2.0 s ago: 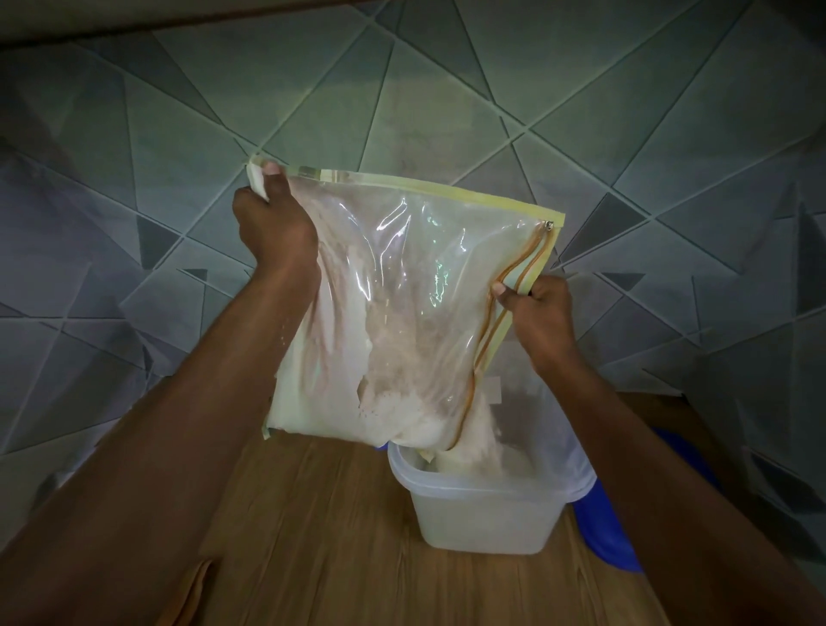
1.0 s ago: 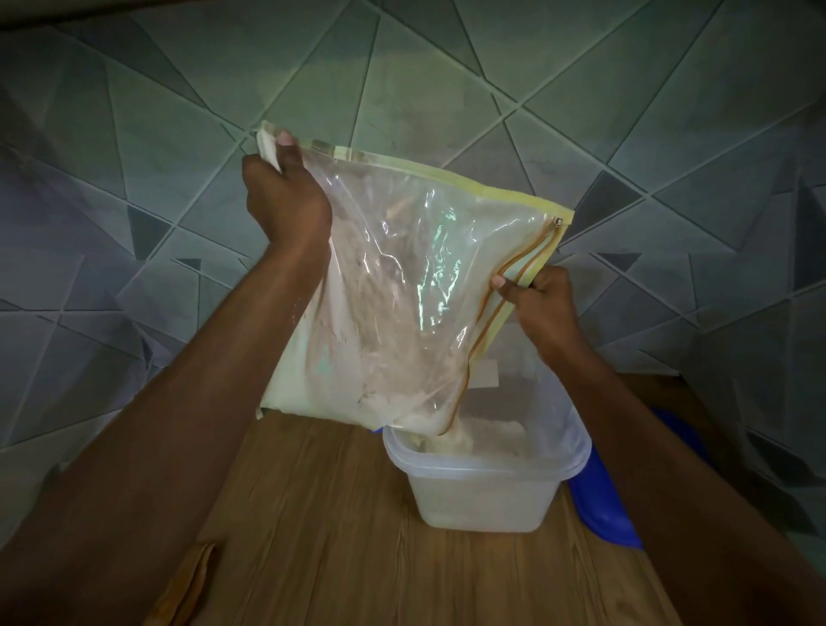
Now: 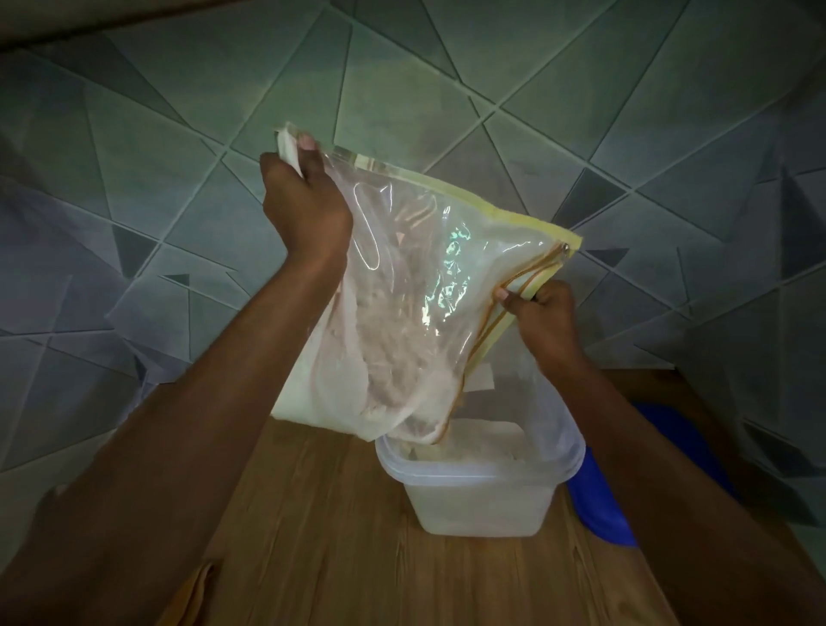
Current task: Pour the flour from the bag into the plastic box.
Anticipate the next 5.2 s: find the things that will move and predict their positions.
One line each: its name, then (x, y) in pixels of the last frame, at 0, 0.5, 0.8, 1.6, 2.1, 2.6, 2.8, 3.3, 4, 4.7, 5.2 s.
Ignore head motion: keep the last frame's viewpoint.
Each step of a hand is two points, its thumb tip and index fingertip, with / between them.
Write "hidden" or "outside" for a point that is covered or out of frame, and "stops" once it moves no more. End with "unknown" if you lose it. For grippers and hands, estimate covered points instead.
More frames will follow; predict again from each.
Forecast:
clear plastic flour bag: (400, 303) (402, 304) (411, 305) (433, 311) (436, 322) (452, 322) (461, 331) (466, 349) (467, 342) (456, 330) (430, 335)
left hand: (303, 137)/(307, 166) (309, 140)/(311, 169) (334, 141)/(332, 167) (358, 143)/(353, 173) (386, 147)/(380, 176) (414, 154)/(405, 182) (438, 160)/(426, 189) (460, 169)/(435, 198) (449, 174)/(465, 188) (390, 227)/(397, 233) (242, 394)/(265, 397)
right hand: (496, 292)/(499, 282) (491, 301)/(497, 286) (503, 304)/(512, 290) (540, 295)/(541, 277) (552, 291)/(558, 287) (557, 307)/(564, 306) (564, 329)/(570, 310) (486, 238)/(512, 245) (505, 252)/(538, 258) (485, 209)/(522, 220) (478, 201)/(497, 218)

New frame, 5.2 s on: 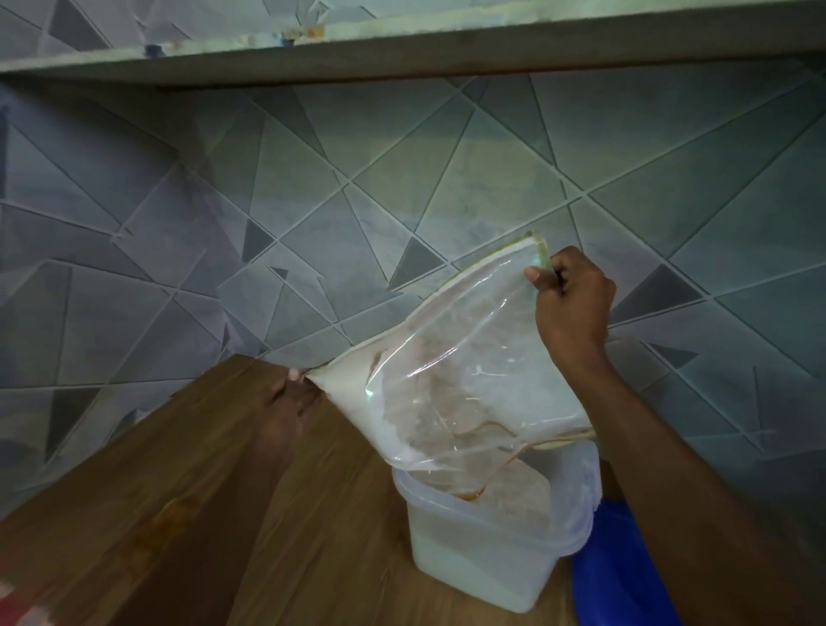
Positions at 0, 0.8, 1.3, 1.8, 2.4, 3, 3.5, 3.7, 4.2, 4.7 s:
clear plastic flour bag: (467, 374) (483, 368) (497, 374) (510, 371) (530, 368) (518, 373) (513, 377) (512, 365) (522, 352) (519, 361)
left hand: (300, 376)/(316, 385) (319, 324)/(327, 330) (348, 304)/(353, 307) (370, 282)/(374, 286) (390, 256)/(390, 261) (372, 258)/(370, 264) (356, 270)/(353, 271) (368, 259)/(364, 263) (386, 240)/(383, 245) (387, 255)/(388, 262)
right hand: (538, 271)/(551, 289) (582, 247)/(595, 269) (635, 248)/(651, 272) (675, 260)/(688, 286) (701, 262)/(721, 290) (658, 265)/(686, 291) (595, 333)/(645, 219) (629, 308)/(654, 235) (641, 300)/(646, 272) (638, 314)/(625, 272)

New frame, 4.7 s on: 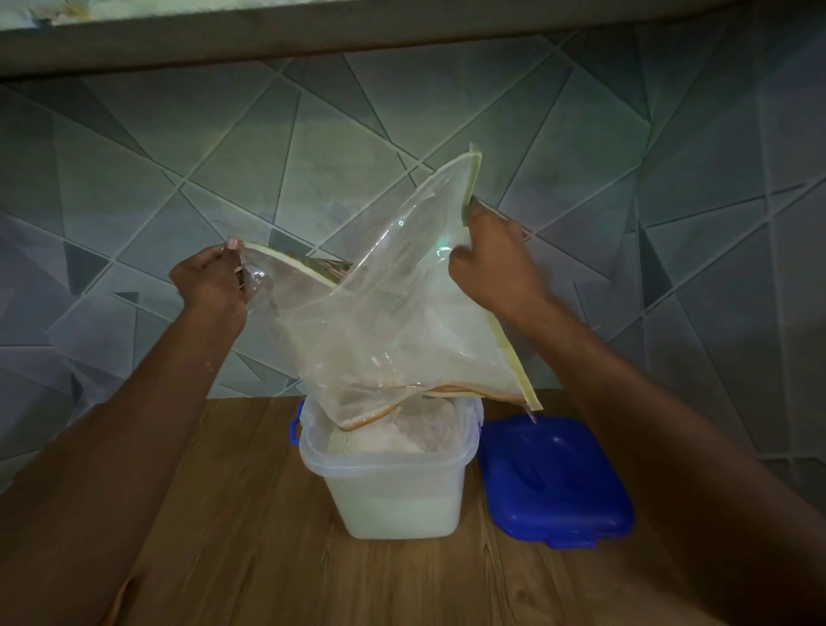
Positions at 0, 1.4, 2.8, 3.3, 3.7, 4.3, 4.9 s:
clear plastic flour bag: (387, 316) (366, 304) (355, 285) (359, 284) (359, 269) (353, 263) (361, 264)
left hand: (241, 247)/(242, 252) (241, 247)/(242, 256) (184, 267)/(209, 273) (293, 332)/(280, 316) (271, 311)/(265, 302) (262, 303)/(260, 294) (272, 292)/(277, 277)
right hand: (463, 251)/(449, 219) (447, 235)/(433, 212) (427, 199)/(412, 188) (425, 180)/(411, 162) (434, 178)/(423, 166) (419, 187)/(413, 183) (431, 176)/(429, 163)

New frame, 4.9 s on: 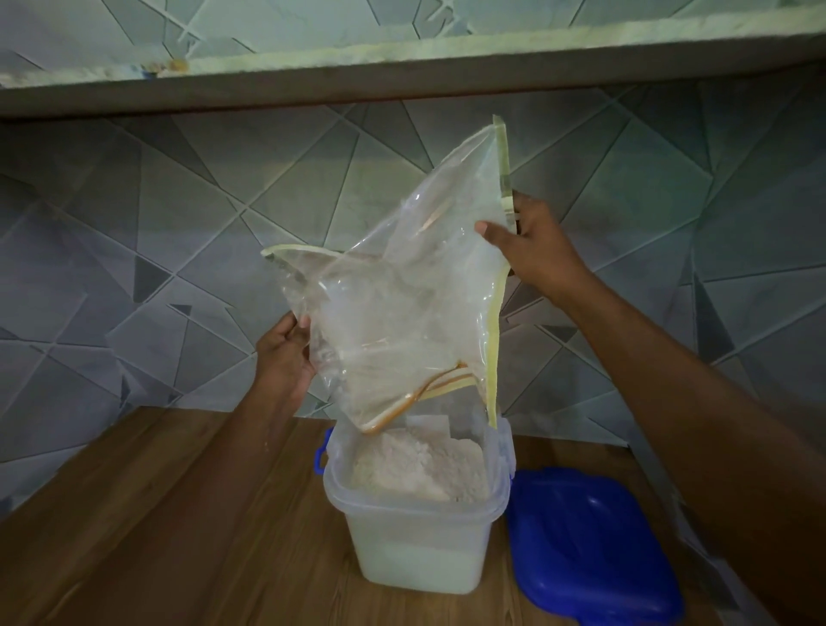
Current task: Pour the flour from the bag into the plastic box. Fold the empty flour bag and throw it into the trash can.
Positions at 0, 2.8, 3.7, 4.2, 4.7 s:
clear plastic flour bag: (403, 299) (216, 479) (217, 489) (216, 487) (216, 498)
left hand: (314, 320)/(321, 306) (157, 447)/(156, 458) (164, 468)/(161, 446) (190, 490)/(199, 469) (219, 469)/(226, 459)
right hand: (480, 221)/(479, 208) (292, 498)/(291, 493) (279, 512)/(285, 472) (252, 509)/(270, 489) (266, 485)/(269, 471)

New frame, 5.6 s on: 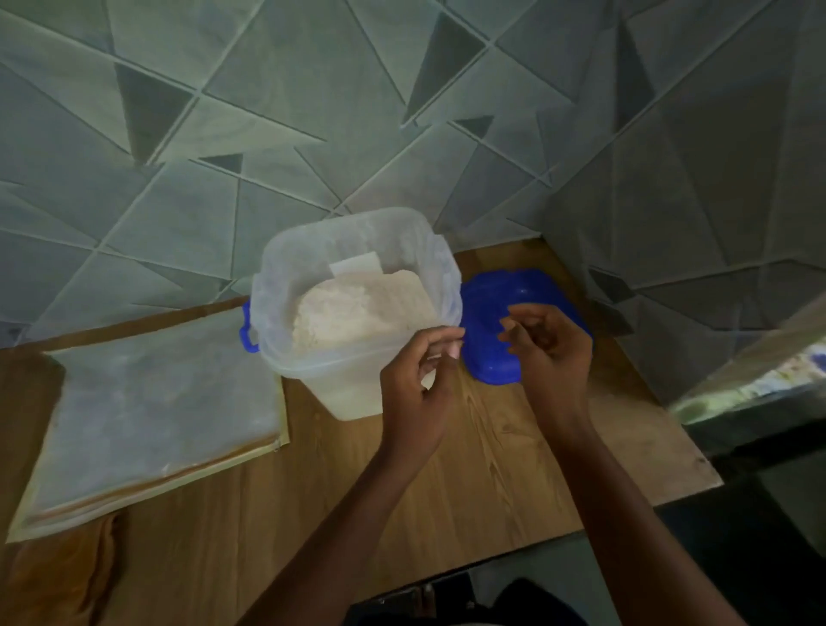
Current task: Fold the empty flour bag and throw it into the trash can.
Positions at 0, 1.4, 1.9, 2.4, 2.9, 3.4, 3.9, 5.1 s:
blue plastic lid: (510, 320) (537, 293) (514, 225) (479, 226) (416, 249) (361, 278) (358, 281) (356, 283)
left hand: (453, 348)/(460, 333) (512, 314)/(489, 310) (481, 263)/(469, 259) (453, 258)/(446, 250) (344, 224)/(316, 241) (290, 262)/(245, 280) (283, 277)/(250, 295) (289, 272)/(251, 296)
right hand: (511, 324)/(512, 316) (582, 297)/(583, 304) (593, 241)/(584, 235) (548, 242)/(539, 219) (492, 217)/(485, 211) (407, 229)/(417, 237) (394, 241)/(410, 238) (411, 246)/(434, 247)

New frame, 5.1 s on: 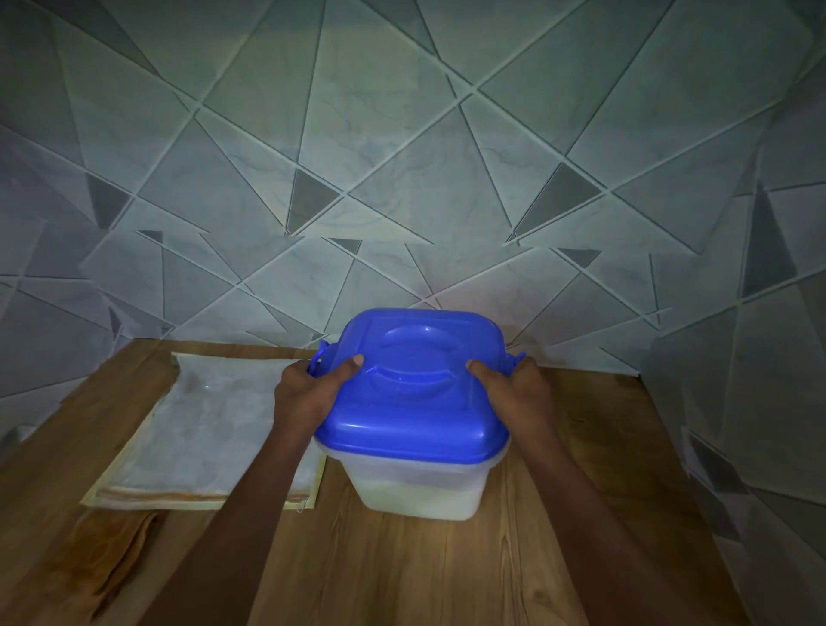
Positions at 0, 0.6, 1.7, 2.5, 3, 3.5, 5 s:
clear plastic flour bag: (213, 428) (213, 428) (213, 428) (213, 428) (213, 428) (218, 428) (234, 433)
translucent plastic box: (416, 470) (413, 469) (426, 402) (433, 389) stops
blue plastic lid: (416, 379) (415, 378) (428, 324) stops
left hand: (358, 355)/(323, 364) (353, 351)/(328, 385) (379, 325)/(355, 309) (311, 428)/(308, 414) (204, 453)/(203, 444) (120, 473)/(93, 463) (200, 470)/(216, 429)
right hand: (475, 362)/(501, 366) (474, 353)/(500, 363) (482, 330)/(507, 308) (395, 439)/(391, 417) (304, 447)/(297, 442) (284, 477)/(321, 456) (258, 483)/(281, 440)

